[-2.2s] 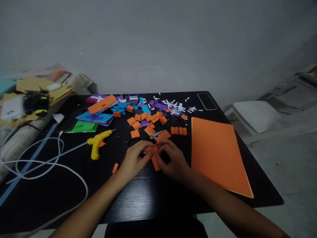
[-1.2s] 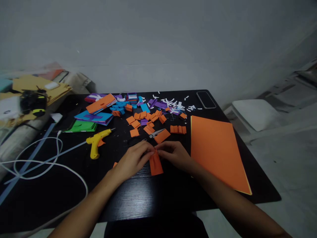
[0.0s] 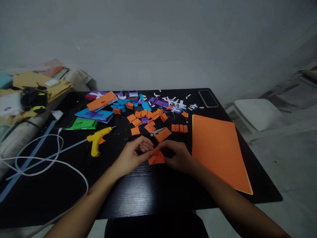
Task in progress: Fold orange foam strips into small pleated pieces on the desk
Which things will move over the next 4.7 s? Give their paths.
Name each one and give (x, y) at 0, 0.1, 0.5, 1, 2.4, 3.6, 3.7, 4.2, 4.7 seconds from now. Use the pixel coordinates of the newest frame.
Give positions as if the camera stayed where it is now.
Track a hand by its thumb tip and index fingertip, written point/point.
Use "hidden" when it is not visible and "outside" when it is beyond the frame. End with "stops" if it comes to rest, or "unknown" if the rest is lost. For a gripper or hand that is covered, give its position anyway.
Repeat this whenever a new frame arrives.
orange folded paper piece: (156, 157) (156, 157) (156, 156) (156, 160) (154, 163) (154, 162) (155, 162) (153, 156) (152, 159)
left hand: (155, 152)/(153, 147) (155, 152)/(153, 150) (155, 153)/(153, 153) (155, 154)/(152, 154) (156, 155)/(154, 158) (155, 154)/(153, 159) (155, 154)/(153, 159) (145, 151)/(154, 152) (143, 156)/(148, 163)

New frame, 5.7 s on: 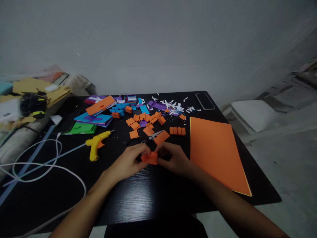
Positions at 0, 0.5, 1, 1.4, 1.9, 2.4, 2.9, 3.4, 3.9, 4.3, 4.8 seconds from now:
orange folded paper piece: (151, 158) (152, 159) (154, 161) (153, 153) (153, 149) (153, 148) (152, 147) (151, 148) (150, 150) (149, 157) (154, 154)
left hand: (148, 159)/(150, 157) (150, 160)/(148, 161) (148, 161)/(149, 160) (152, 155)/(150, 154) (155, 150)/(152, 150) (154, 150)/(150, 148) (156, 150)/(152, 146) (156, 150)/(154, 142) (156, 153)/(155, 151) (150, 153)/(153, 152) (155, 149)/(150, 156)
right hand: (157, 160)/(155, 155) (155, 161)/(155, 156) (155, 163)/(157, 160) (154, 158)/(155, 155) (156, 154)/(156, 146) (156, 153)/(157, 148) (155, 152)/(157, 146) (155, 153)/(158, 145) (155, 154)/(156, 149) (157, 145)/(154, 150) (155, 150)/(158, 152)

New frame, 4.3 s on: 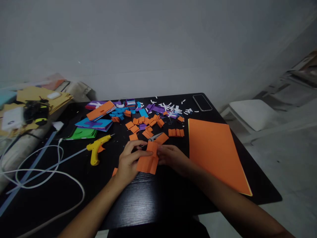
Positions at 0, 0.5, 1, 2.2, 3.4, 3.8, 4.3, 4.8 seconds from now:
right hand: (157, 147)/(153, 152) (155, 152)/(157, 154) (155, 151)/(157, 156) (155, 153)/(156, 156) (154, 154)/(155, 157) (155, 156)/(155, 158) (157, 156)/(156, 159) (156, 151)/(155, 156)

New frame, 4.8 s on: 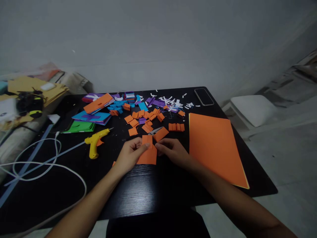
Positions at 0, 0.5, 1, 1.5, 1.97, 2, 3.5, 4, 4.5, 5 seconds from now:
orange folded paper piece: (148, 151) (148, 151) (155, 153) (157, 152) (162, 145) (161, 146) (154, 149) stops
left hand: (151, 144)/(149, 149) (151, 143)/(147, 150) (154, 146)/(152, 151) (152, 147)/(151, 152) (147, 145)/(147, 149) (147, 144)/(147, 148) (154, 147)/(152, 146) (152, 147)/(153, 146) (150, 147)/(152, 142) (151, 145)/(150, 149)
right hand: (156, 145)/(155, 150) (153, 149)/(154, 149) (153, 148)/(157, 151) (154, 148)/(154, 149) (159, 141)/(159, 142) (158, 141)/(159, 142) (155, 150)/(156, 142) (159, 147)/(155, 145) (155, 147)/(154, 148) (158, 142)/(159, 145)

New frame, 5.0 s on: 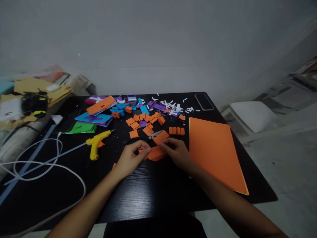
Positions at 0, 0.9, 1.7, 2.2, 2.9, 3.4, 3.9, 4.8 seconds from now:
orange folded paper piece: (155, 153) (154, 146) (151, 151) (153, 152) (151, 154) (152, 155) (154, 149) (153, 153)
left hand: (152, 148)/(150, 152) (155, 152)/(153, 153) (152, 147)/(151, 144) (149, 146)/(150, 148) (152, 148)/(151, 151) (149, 146)/(145, 153) (142, 138)/(140, 145) (149, 148)/(152, 150)
right hand: (158, 144)/(160, 148) (153, 154)/(155, 148) (155, 150)/(156, 149) (158, 148)/(155, 148) (154, 153)/(156, 149) (154, 154)/(153, 148) (156, 149)/(155, 146) (157, 149)/(155, 148)

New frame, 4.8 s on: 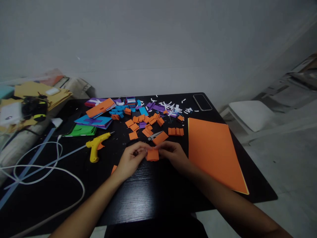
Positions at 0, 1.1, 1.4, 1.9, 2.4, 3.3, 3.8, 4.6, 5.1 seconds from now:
left hand: (149, 150)/(151, 151) (153, 152)/(153, 151) (153, 152)/(154, 150) (152, 151)/(153, 151) (151, 149)/(151, 151) (152, 150)/(150, 151) (154, 154)/(153, 153) (153, 152)/(153, 152) (152, 151)/(152, 152)

